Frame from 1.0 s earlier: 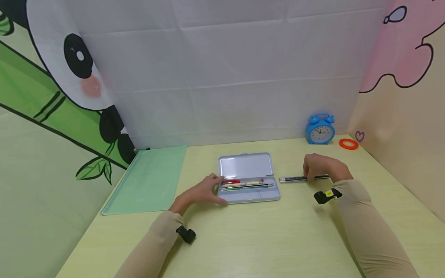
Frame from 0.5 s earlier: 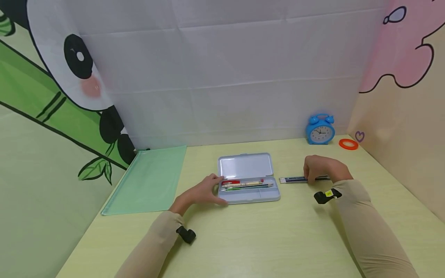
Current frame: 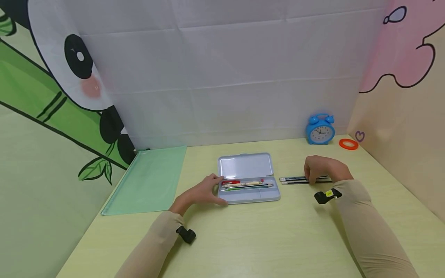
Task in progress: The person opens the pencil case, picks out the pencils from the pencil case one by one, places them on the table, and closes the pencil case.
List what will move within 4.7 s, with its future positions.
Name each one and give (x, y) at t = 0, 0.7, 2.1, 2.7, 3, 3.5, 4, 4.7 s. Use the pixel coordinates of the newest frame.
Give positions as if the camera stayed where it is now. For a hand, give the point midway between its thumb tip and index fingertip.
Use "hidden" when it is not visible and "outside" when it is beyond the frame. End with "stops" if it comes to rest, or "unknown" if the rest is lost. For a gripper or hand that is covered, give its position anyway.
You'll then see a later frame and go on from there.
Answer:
right hand: (302, 181) (300, 179) (286, 169) (263, 175) (256, 181) (254, 183) stops

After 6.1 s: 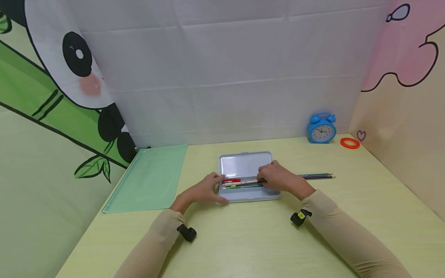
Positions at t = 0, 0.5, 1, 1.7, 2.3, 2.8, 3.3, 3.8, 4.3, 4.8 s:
black pencil with white end: (248, 183) (251, 181) (266, 170) (277, 165) (296, 170) (305, 176) (307, 179) stops
right hand: (254, 183) (256, 179) (264, 172) (277, 168) (294, 172) (304, 178) stops

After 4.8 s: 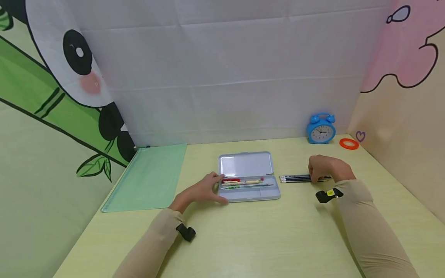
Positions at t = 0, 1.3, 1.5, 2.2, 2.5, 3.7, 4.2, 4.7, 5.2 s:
right hand: (304, 180) (306, 179) (305, 178) (304, 178) (304, 178) (269, 171) (259, 177) (258, 179) (256, 180)

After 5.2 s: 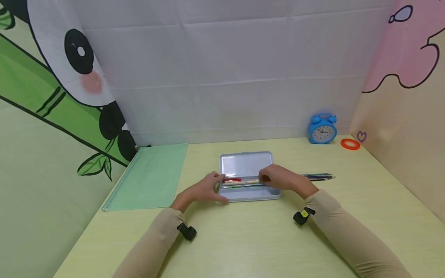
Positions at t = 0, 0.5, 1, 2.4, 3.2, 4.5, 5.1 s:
gray-green pencil with white end: (250, 185) (249, 184) (249, 184) (280, 171) (303, 174) (308, 183) (308, 184)
right hand: (256, 184) (256, 184) (255, 184) (288, 173) (308, 176) (316, 181) (317, 183)

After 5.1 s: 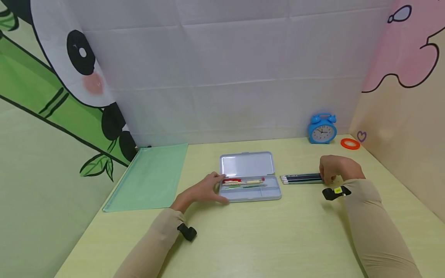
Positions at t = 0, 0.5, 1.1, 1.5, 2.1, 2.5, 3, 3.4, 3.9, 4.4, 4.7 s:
right hand: (318, 182) (314, 182) (312, 181) (311, 180) (311, 180) (307, 176) (283, 165) (269, 163) (266, 157) stops

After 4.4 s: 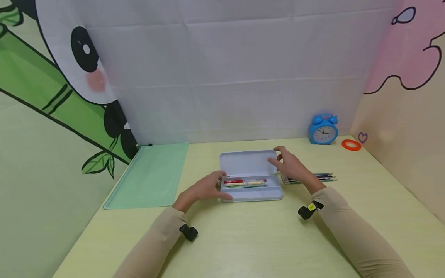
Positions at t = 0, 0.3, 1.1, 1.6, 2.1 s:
right hand: (265, 154) (266, 155) (264, 164) (263, 183) (263, 187)

